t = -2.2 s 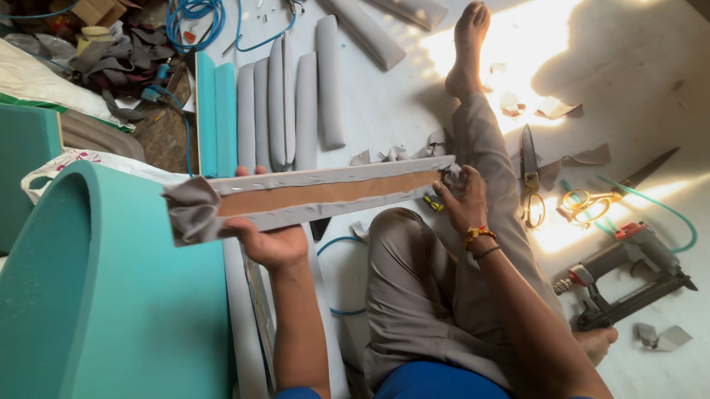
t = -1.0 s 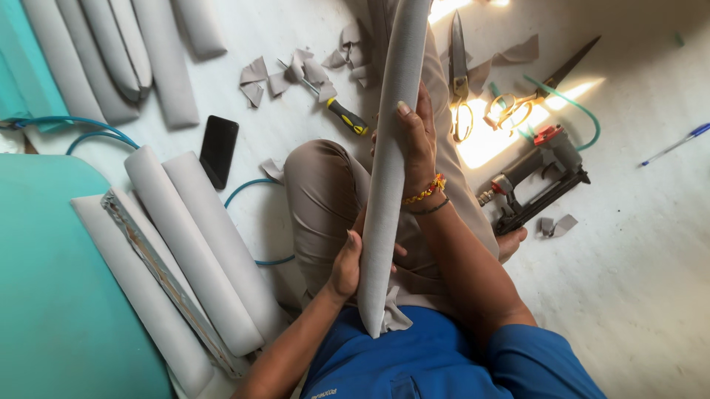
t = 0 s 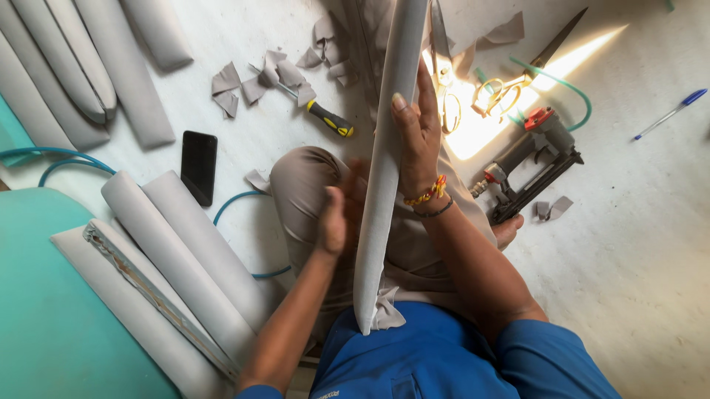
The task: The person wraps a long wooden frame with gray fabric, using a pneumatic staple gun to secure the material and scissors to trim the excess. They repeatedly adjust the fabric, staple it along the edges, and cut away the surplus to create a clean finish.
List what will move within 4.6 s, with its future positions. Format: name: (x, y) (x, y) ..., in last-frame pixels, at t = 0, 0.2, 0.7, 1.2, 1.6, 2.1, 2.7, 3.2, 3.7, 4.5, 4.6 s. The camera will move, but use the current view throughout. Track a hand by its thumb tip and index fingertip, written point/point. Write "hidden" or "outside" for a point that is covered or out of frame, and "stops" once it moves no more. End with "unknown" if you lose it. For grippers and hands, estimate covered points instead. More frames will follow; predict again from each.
long gray fabric-wrapped wooden panel: (389, 150) (396, 153) (409, 137) (441, 155) (461, 153) (460, 165) (458, 139) (455, 150) (458, 150) (462, 139) (462, 137)
left hand: (337, 195)/(356, 172) (364, 214)/(373, 179) (424, 295)/(433, 263) (385, 231)/(405, 198) (446, 315)/(428, 240) (473, 368)/(501, 354) (452, 263)/(427, 186) (434, 313)/(452, 310) (413, 213)/(459, 205) (437, 198)/(440, 151) (467, 230)/(438, 160)
right hand: (398, 104)/(422, 60) (406, 104)/(427, 64) (432, 97)/(403, 78) (489, 103)/(438, 92) (504, 123)/(454, 107) (513, 118)/(463, 105) (504, 114)/(448, 99) (503, 82)/(441, 79) (502, 76)/(433, 74) (485, 90)/(434, 88) (485, 86)/(434, 89)

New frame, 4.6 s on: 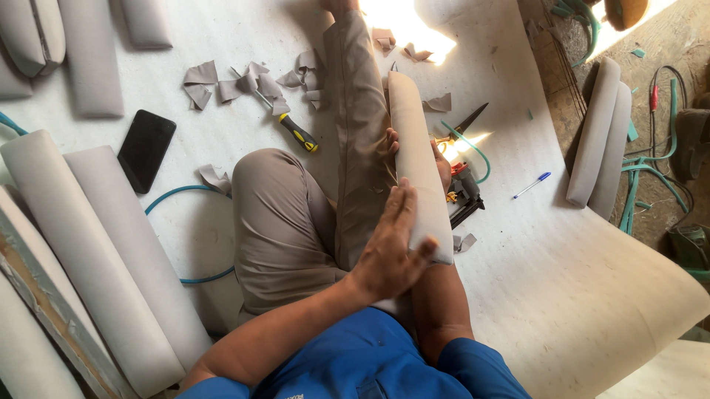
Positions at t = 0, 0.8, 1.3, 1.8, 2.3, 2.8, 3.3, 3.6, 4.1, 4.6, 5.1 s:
long gray fabric-wrapped wooden panel: (418, 168) (406, 159) (408, 158) (406, 173) (410, 185) (415, 190) (424, 187) (427, 188) (423, 191) (418, 198) (416, 197)
left hand: (434, 238)/(402, 183) (418, 265)/(403, 207) (389, 293)/(364, 220) (369, 270)/(360, 221) (360, 240)/(377, 216) (383, 231)/(384, 203) (392, 254)/(399, 211) (399, 255)/(412, 210) (394, 253)/(415, 211) (386, 257)/(407, 212) (392, 249)/(406, 206)
right hand: (431, 133)/(392, 129) (423, 121)/(394, 124) (429, 97)/(436, 88) (420, 123)/(436, 120) (426, 113)/(463, 104) (432, 128)/(464, 117) (436, 128)/(468, 116) (437, 131)/(471, 119) (445, 132)/(472, 123) (433, 186)/(458, 189) (445, 189)/(469, 193)

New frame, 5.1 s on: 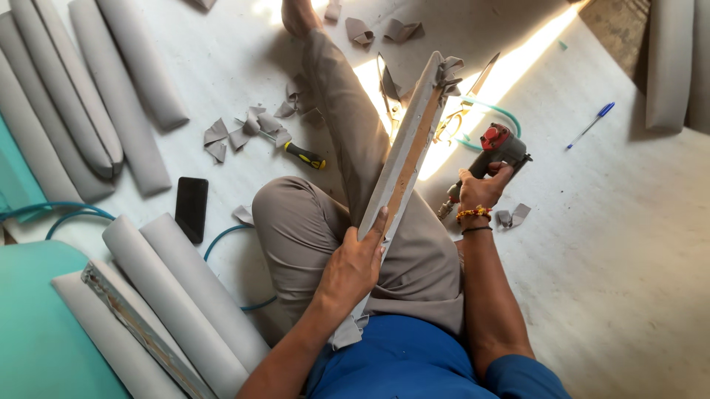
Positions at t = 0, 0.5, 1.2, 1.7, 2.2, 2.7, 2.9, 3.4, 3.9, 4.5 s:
long gray fabric-wrapped wooden panel: (395, 194) (417, 199) (421, 186) (410, 192) (411, 194) (411, 197) (410, 194) (408, 210) (413, 194) (424, 189)
gray and red pneumatic staple gun: (499, 155) (477, 139) (558, 90) (539, 218) (454, 247) (451, 242) (488, 217) (462, 250) (445, 276) (457, 290)
left hand: (382, 250)/(382, 206) (390, 264)/(399, 219) (388, 263)/(405, 216) (385, 253)/(402, 209) (387, 254)/(402, 227) (386, 252)/(401, 215) (386, 255)/(406, 213) (390, 277)/(379, 220) (362, 250)/(380, 220) (383, 258)/(391, 224)
right hand: (460, 168)/(489, 165) (458, 148)/(475, 145) (552, 94)/(595, 85) (530, 247)/(558, 212) (471, 283)/(468, 275) (470, 276)/(469, 263) (494, 255)/(491, 244) (475, 285)/(477, 259) (466, 314)/(461, 276) (474, 319)/(475, 287)

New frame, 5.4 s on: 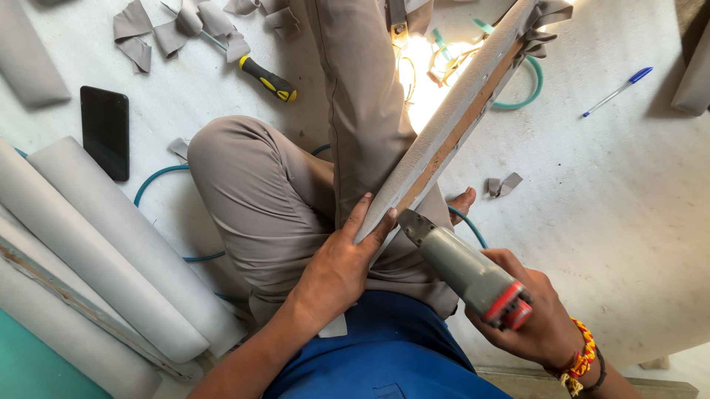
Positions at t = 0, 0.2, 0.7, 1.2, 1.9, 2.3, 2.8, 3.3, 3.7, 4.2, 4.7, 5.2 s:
long gray fabric-wrapped wooden panel: (429, 161) (431, 160) (426, 160) (430, 164) (428, 165) (428, 163) (428, 166) (427, 167) (426, 162) (423, 149) (418, 145) (426, 142)
gray and red pneumatic staple gun: (466, 272) (449, 266) (463, 252) (434, 272) (442, 286) (448, 291) (443, 286) (444, 282) (461, 267) (440, 265) (440, 272) (444, 272)
left hand: (369, 250)/(395, 210) (364, 253)/(393, 218) (365, 250)/(396, 215) (357, 249)/(365, 193) (358, 240)/(376, 204) (375, 259)/(391, 217) (374, 254)/(399, 215) (364, 261)/(393, 228) (366, 256)/(393, 225) (376, 232)/(369, 185) (356, 225)/(370, 194) (381, 242)/(383, 194)
right hand: (467, 309)/(470, 263) (456, 308)/(454, 261) (463, 293)/(467, 277) (444, 307)/(439, 262) (452, 319)/(446, 272) (454, 324)/(447, 272) (456, 320)/(448, 269) (456, 321)/(448, 289) (464, 304)/(466, 284) (447, 299)/(445, 269) (452, 304)/(445, 256) (453, 309)/(448, 256)

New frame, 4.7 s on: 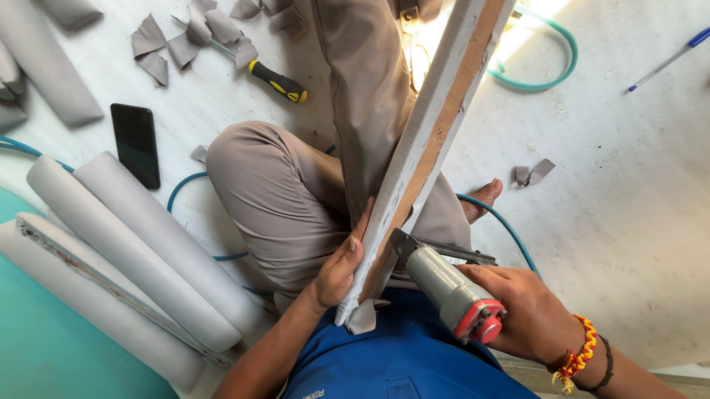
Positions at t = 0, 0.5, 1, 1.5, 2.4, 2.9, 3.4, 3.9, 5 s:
gray and red pneumatic staple gun: (447, 287) (451, 288) (479, 282) (445, 284) (444, 282) (447, 281) (461, 286) (439, 296) (435, 302)
left hand: (357, 240)/(373, 202) (383, 257)/(381, 210) (385, 253)/(396, 214) (386, 255)/(401, 219) (374, 254)/(362, 206) (370, 266)/(372, 225) (374, 265)/(387, 231) (372, 268)/(391, 234) (344, 260)/(359, 222)
right hand: (460, 322)/(452, 270) (460, 328)/(456, 271) (486, 320)/(475, 268) (472, 321)/(450, 267) (465, 317)/(451, 270) (466, 314)/(450, 266) (482, 328)/(465, 268) (466, 335)/(443, 276) (449, 338)/(439, 287)

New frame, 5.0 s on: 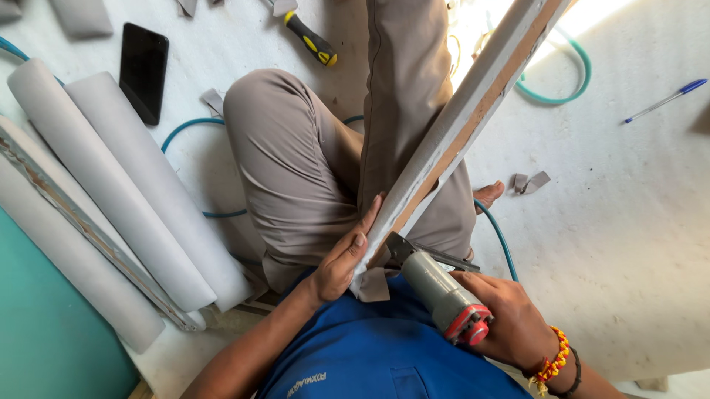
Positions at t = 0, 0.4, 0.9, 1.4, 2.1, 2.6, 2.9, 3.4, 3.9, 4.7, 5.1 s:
long gray fabric-wrapped wooden panel: (460, 127) (453, 130) (454, 127) (464, 122) (476, 110) (484, 104) (487, 110) (485, 111) (496, 105) stops
gray and red pneumatic staple gun: (442, 292) (439, 292) (469, 287) (441, 287) (462, 268) (460, 267) (459, 262) (479, 259) (458, 266) (458, 266) (463, 261)
left hand: (361, 235)/(378, 202) (377, 253)/(387, 214) (381, 251)/(403, 221) (383, 251)/(404, 228) (402, 225)/(384, 161) (399, 241)/(383, 181) (395, 232)/(389, 187) (401, 230)/(406, 208) (396, 227)/(402, 215) stops
right hand: (451, 329)/(448, 278) (450, 328)/(445, 275) (476, 326)/(471, 275) (456, 331)/(449, 273) (465, 307)/(464, 276) (465, 308)/(462, 262) (466, 300)/(465, 261) (475, 297)/(479, 280) (457, 303)/(459, 280) (456, 306)/(458, 275) (462, 296)/(468, 283)

